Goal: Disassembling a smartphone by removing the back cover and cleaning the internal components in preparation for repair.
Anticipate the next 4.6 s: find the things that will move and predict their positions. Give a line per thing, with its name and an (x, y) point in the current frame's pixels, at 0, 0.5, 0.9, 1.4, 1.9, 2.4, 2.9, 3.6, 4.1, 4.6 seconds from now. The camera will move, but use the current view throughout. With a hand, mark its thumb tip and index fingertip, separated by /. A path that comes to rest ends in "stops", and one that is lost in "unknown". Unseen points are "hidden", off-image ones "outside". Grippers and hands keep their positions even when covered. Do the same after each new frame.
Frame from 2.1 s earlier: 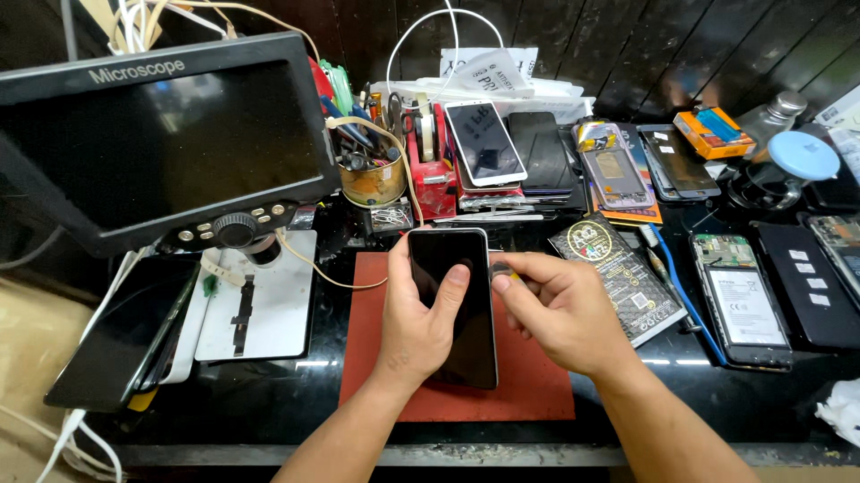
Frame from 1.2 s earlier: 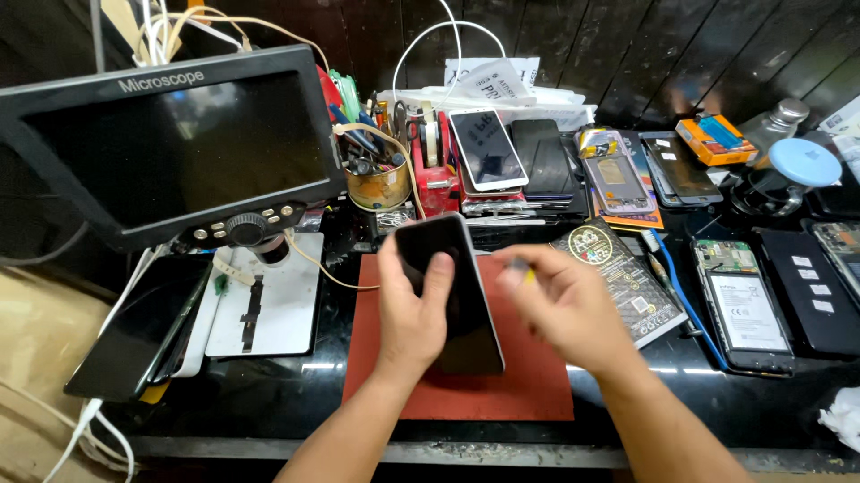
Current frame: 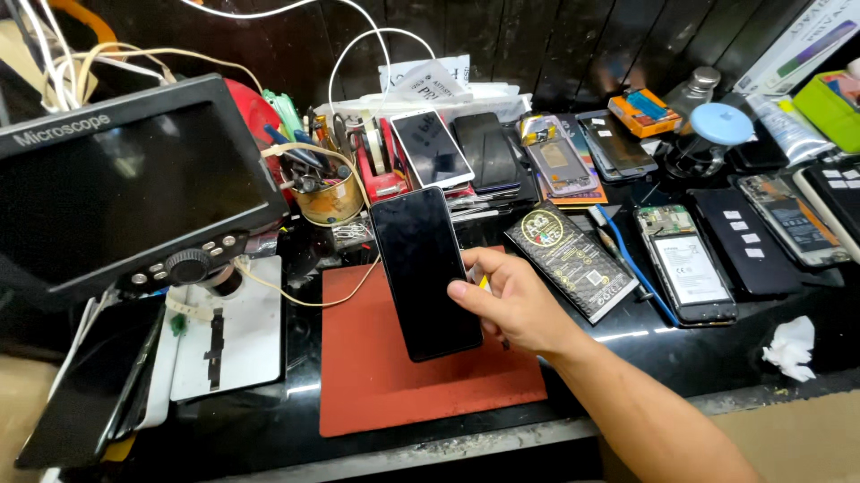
black smartphone body: (426, 274) (424, 269) (412, 270) (390, 267) (439, 293) (395, 281) (381, 291) (377, 299) (408, 312) (406, 314)
silver phone back cover: hidden hidden hidden (401, 269) (460, 262) (411, 258) (396, 268) (390, 273) (410, 278) (418, 287)
flat pry tool with yellow, white and blue label: (482, 283) (482, 286) (474, 296) (464, 316) (491, 278) (461, 280) hidden hidden hidden hidden
left hand: outside/(58, 415) (360, 462)/(295, 383) (434, 301)/(357, 237) (385, 260)/(355, 257) (464, 324)/(436, 243) (443, 304)/(369, 235) (430, 304)/(346, 251) (425, 310)/(346, 248) (449, 326)/(385, 271) (451, 329)/(393, 271)
right hand: (453, 289)/(443, 270) (450, 286)/(440, 261) (444, 301)/(438, 272) (418, 325)/(422, 287) (460, 279)/(448, 270) (457, 286)/(432, 268) (436, 302)/(416, 278) (435, 306)/(409, 272) (411, 275)/(386, 269) (455, 299)/(440, 287)

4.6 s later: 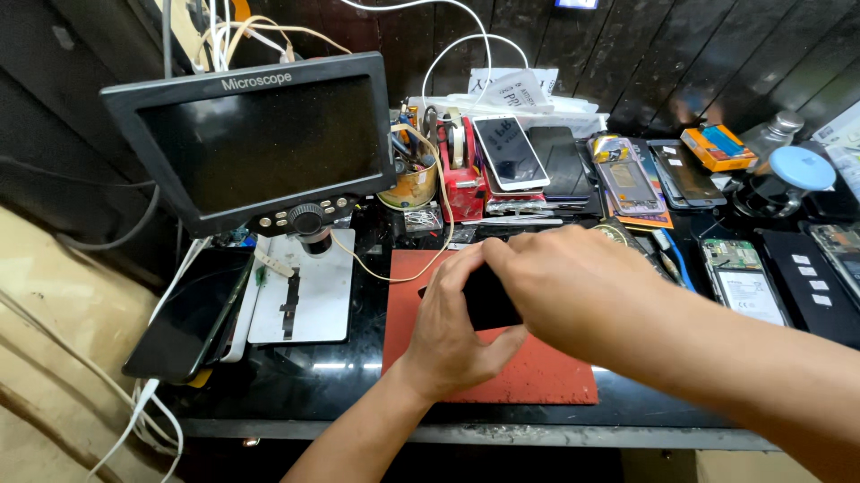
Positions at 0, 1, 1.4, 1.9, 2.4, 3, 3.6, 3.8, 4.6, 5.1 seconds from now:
black smartphone body: (485, 298) (488, 304) (480, 316) (500, 271) (463, 266) (450, 261) (439, 261) (438, 262) (451, 261) (462, 266)
silver phone back cover: (500, 271) (508, 290) (477, 310) (515, 261) (473, 254) (468, 256) (436, 217) (435, 216) (471, 231) (488, 235)
flat pry tool with yellow, white and blue label: hidden (558, 299) (555, 337) (561, 362) (521, 297) (523, 255) (483, 244) (482, 246) (523, 255) (539, 263)
left hand: (523, 319)/(482, 255) (515, 325)/(500, 288) (546, 379)/(559, 388) (491, 321)/(545, 333) (491, 289)/(425, 196) (483, 285)/(410, 190) (480, 287)/(404, 195) (481, 285)/(410, 199) (471, 292)/(453, 211) (471, 296)/(477, 218)
right hand: (533, 291)/(519, 278) (520, 305)/(498, 289) (554, 366)/(498, 300) (536, 319)/(492, 283) (494, 313)/(472, 255) (520, 252)/(501, 255) (457, 233)/(443, 224) (452, 233)/(442, 223) (495, 247)/(479, 236) (516, 255)/(497, 243)

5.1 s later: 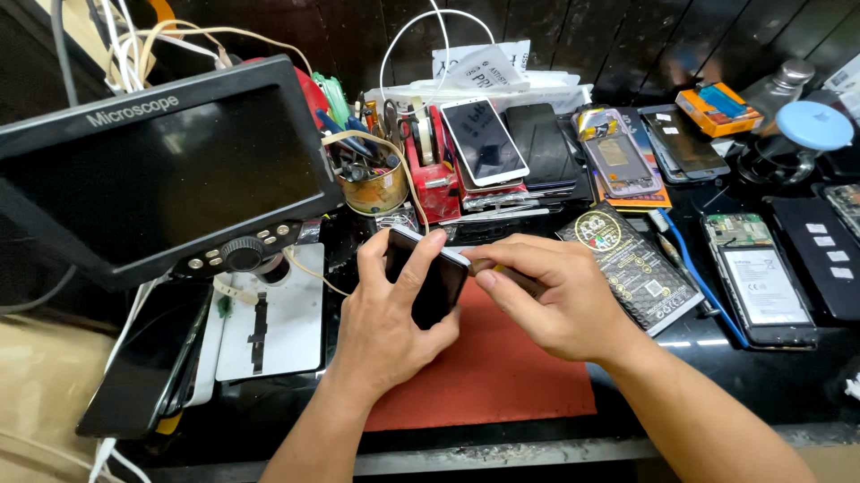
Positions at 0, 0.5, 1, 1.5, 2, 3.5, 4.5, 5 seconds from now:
black smartphone body: (433, 283) (428, 282) (408, 284) (426, 285) (431, 291) (426, 302) (409, 277) (401, 275)
silver phone back cover: (450, 255) (436, 253) (420, 267) (445, 277) (506, 293) (503, 305) (504, 298) (532, 314)
flat pry tool with yellow, white and blue label: (513, 278) (485, 294) (459, 308) (480, 324) (563, 312) (625, 252) stops
small dark-handled cleaning brush: (683, 271) (683, 271) (683, 271) hidden hidden (673, 222) (515, 320) (589, 292)
left hand: (448, 312)/(442, 231) (447, 310)/(431, 230) (443, 310)/(380, 212) (447, 297)/(377, 210) (439, 283)/(386, 229) (445, 301)/(423, 238) (400, 260)/(399, 240) (388, 259)/(391, 240)
right hand: (485, 273)/(464, 260) (471, 264)/(455, 258) (460, 283)/(448, 256) (470, 322)/(455, 289) (535, 323)/(529, 319) (684, 199)/(690, 204) (522, 322)/(502, 305) (572, 301)/(566, 297)

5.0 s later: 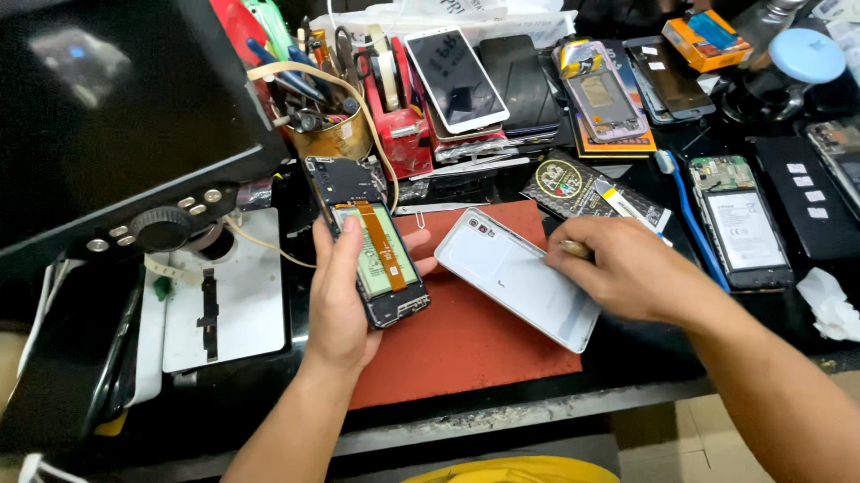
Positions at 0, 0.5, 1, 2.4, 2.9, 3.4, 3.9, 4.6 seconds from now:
black smartphone body: (367, 241) (368, 244) (372, 243) (377, 242) (374, 234) (426, 255) (430, 256) (433, 244)
silver phone back cover: (517, 278) (581, 305) (594, 309) (582, 338) (482, 257) (488, 271) stops
small dark-handled cleaning brush: (575, 248) (629, 243) (636, 244) (615, 261) (527, 234) (499, 215) (499, 227) (499, 236)
left hand: (350, 225)/(353, 200) (353, 223)/(363, 205) (358, 224)/(365, 201) (360, 222)/(369, 203) (345, 218)/(362, 199) (408, 242)/(447, 219) (423, 250)/(444, 209) (433, 255)/(436, 211)
right hand: (557, 259)/(550, 255) (603, 264)/(613, 277) (604, 266)/(618, 281) (582, 288)/(596, 298) (513, 249)/(520, 237) (505, 222)/(494, 210) (505, 232)/(495, 224) (485, 241)/(475, 223)

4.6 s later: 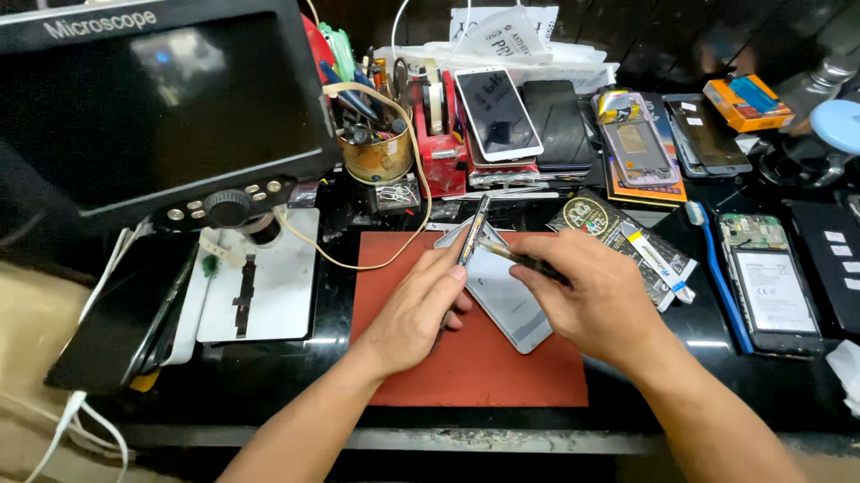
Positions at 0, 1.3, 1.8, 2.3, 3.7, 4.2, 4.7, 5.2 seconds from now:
black smartphone body: (462, 262) (458, 275) (466, 285) (448, 265) (453, 270) (453, 270) (451, 270) (440, 261)
left hand: (461, 271)/(469, 232) (444, 274)/(476, 253) (446, 280)/(492, 276) (420, 268)/(468, 255) (444, 273)/(470, 238) (441, 272)/(467, 237) (441, 269)/(467, 235) (413, 258)/(463, 240)
right hand: (512, 264)/(505, 246) (525, 256)/(514, 240) (535, 252)/(513, 246) (528, 253)/(521, 242) (515, 273)/(517, 236) (532, 256)/(521, 231) (512, 270)/(513, 236) (533, 252)/(519, 241)

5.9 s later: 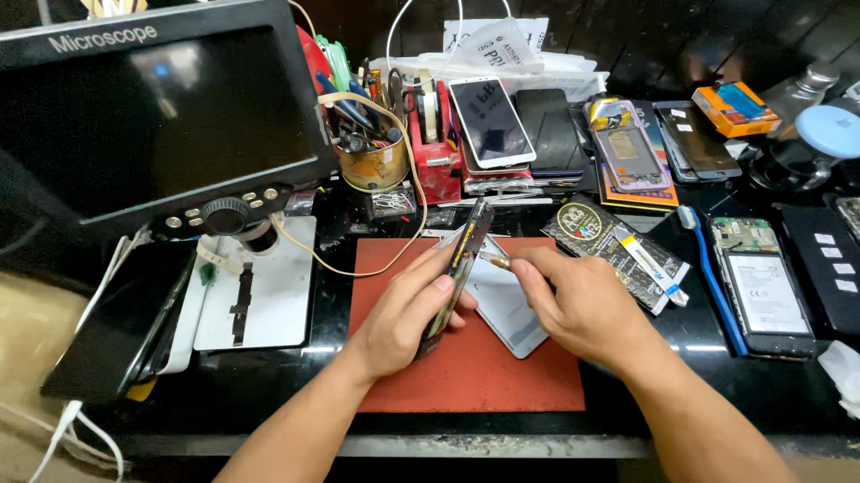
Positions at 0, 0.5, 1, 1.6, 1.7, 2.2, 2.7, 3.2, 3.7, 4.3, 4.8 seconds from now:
black smartphone body: (456, 275) (449, 276) (447, 273) (444, 267) (442, 265) (446, 270) (436, 265) (447, 278) (452, 281) stops
small dark-handled cleaning brush: (513, 267) (516, 268) (511, 265) (504, 265) (496, 258) (512, 267) (523, 252) (537, 246) (539, 243) (538, 249) (537, 250)
left hand: (448, 281)/(472, 240) (443, 279)/(466, 240) (439, 276)/(460, 239) (437, 272)/(454, 232) (438, 272)/(455, 233) (437, 270)/(457, 237) (412, 265)/(454, 236) (429, 278)/(467, 249) (440, 285)/(473, 251) (455, 290)/(473, 252) (453, 284)/(471, 248)
right hand: (524, 266)/(510, 262) (505, 271)/(498, 250) (500, 274)/(506, 241) (496, 280)/(499, 236) (515, 260)/(503, 237) (496, 278)/(499, 242) (524, 256)/(519, 239) (540, 245)/(533, 236) (545, 244)/(536, 233) (529, 255)/(533, 229) (521, 253)/(528, 235)

